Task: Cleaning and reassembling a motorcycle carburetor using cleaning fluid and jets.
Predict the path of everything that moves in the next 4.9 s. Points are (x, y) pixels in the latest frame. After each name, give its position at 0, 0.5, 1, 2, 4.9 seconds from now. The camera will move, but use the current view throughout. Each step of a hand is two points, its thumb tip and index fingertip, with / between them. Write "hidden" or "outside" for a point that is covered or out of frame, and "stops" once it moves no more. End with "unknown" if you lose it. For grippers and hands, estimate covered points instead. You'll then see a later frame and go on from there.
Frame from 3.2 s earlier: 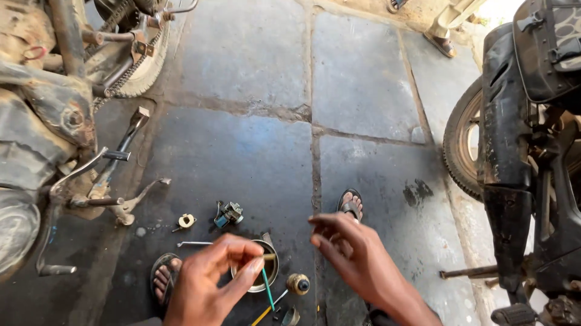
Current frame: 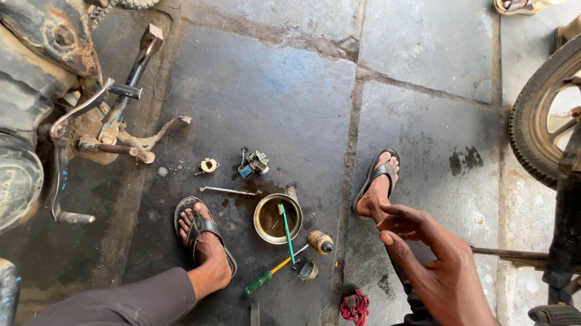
small brass jet tube: hidden outside (338, 321) (337, 324) hidden
right hand: (388, 237)/(388, 212) (399, 233)/(402, 201) (396, 220)/(402, 195) (392, 223)/(397, 197) (390, 219)/(393, 191)

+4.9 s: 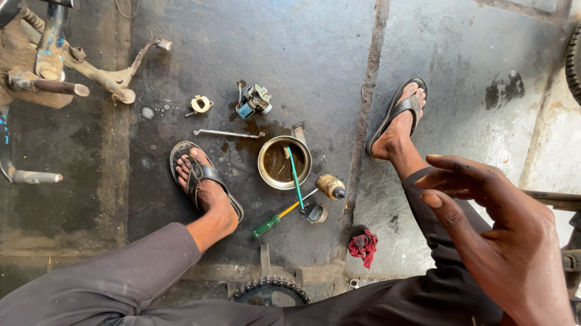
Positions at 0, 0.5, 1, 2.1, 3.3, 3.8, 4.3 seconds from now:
small brass jet tube: hidden hidden outside (268, 226) (296, 235) (308, 243) (318, 250)
right hand: (433, 198)/(443, 159) (438, 202)/(446, 165) (446, 197)/(455, 162) (487, 204)/(448, 145) (352, 239)/(361, 211) (321, 260)/(334, 243) (325, 256)/(335, 243)

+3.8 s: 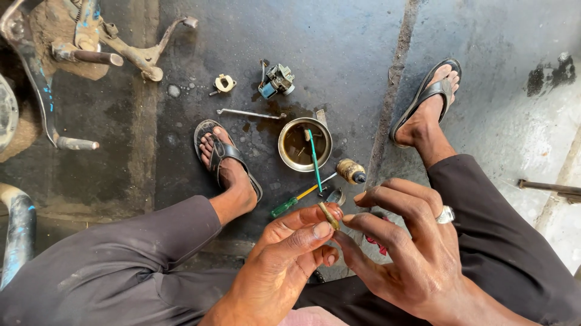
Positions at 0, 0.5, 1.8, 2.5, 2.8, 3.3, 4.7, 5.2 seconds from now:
small brass jet tube: (329, 216) (338, 224) (375, 172) (386, 175) (402, 174) (384, 318) (350, 265) (351, 261)
metal carburetor body: (277, 81) (277, 81) (275, 82) (289, 87) (320, 125) (317, 260) (317, 247) (314, 244)
left hand: (318, 228)/(336, 218) (327, 233)/(345, 223) (285, 99)/(255, 74) (290, 102)/(284, 93) (327, 151)/(317, 125) (324, 285)/(306, 227) (315, 264)/(297, 224) (315, 262)/(293, 224)
right hand: (341, 235)/(356, 214) (345, 232)/(357, 216) (383, 184)/(398, 161) (394, 188)/(405, 170) (412, 187)/(424, 170) outside/(407, 318) (359, 274)/(358, 262) (356, 268)/(357, 256)

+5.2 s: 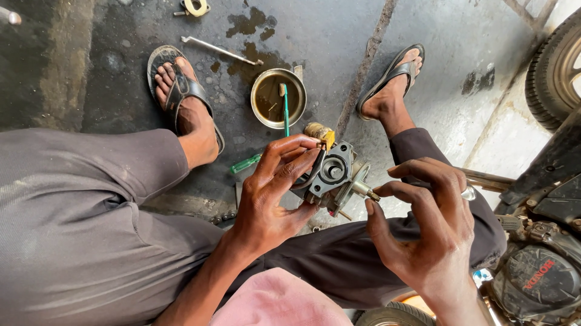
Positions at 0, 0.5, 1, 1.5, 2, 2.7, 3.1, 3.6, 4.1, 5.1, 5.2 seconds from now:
small brass jet tube: (373, 196) (375, 195) (374, 192) (373, 189) (374, 189) (375, 188) (374, 187) (373, 186) (373, 185) (348, 145) (323, 130)
metal carburetor body: (336, 177) (337, 175) (336, 173) (334, 172) (337, 171) (336, 170) (337, 170) (336, 168) (336, 167) (308, 137) (290, 129)
left hand: (321, 200)/(322, 150) (320, 199)/(323, 148) (323, 197)/(323, 147) (322, 195)/(321, 144) (320, 195)/(321, 145) (323, 194)/(322, 144) (323, 193)/(325, 144) (324, 191)/(324, 142) (325, 191)/(325, 142) (314, 168)/(296, 119) (302, 160)/(273, 111)
right hand: (372, 204)/(386, 189) (376, 201)/(387, 186) (375, 197)/(390, 182) (370, 195)/(387, 175) (369, 193)/(387, 175) (375, 190)/(384, 178) (374, 190)/(386, 177) (376, 188)/(383, 178) (370, 188)/(383, 175) (391, 140)/(402, 121) (370, 108)/(370, 103)

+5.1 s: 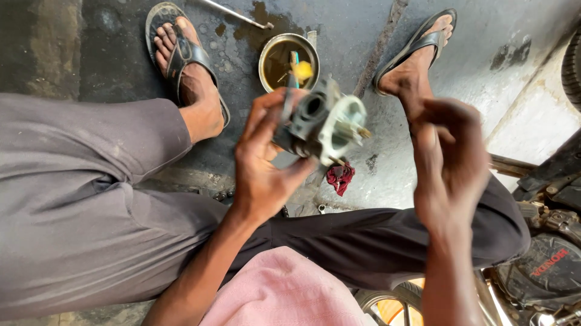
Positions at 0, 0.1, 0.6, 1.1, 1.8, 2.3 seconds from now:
small brass jet tube: (363, 132) (336, 113) (339, 113) (338, 106) (344, 106) (340, 100)
metal carburetor body: (320, 120) (300, 110) (310, 117) (307, 112) (315, 116) (316, 117)
dirty squeeze bottle with black nozzle: hidden hidden hidden (466, 68) (410, 95) (415, 74)
left hand: (322, 154)/(307, 100) (311, 145)/(283, 90) (319, 141)/(291, 100) (309, 139)/(287, 94) (315, 141)/(294, 102) (324, 139)/(305, 109)
right hand: (412, 129)/(424, 108) (387, 91)/(386, 87) (338, 114)/(342, 114) (498, 82)/(522, 42) (408, 128)/(494, 63) (441, 76)/(431, 66)

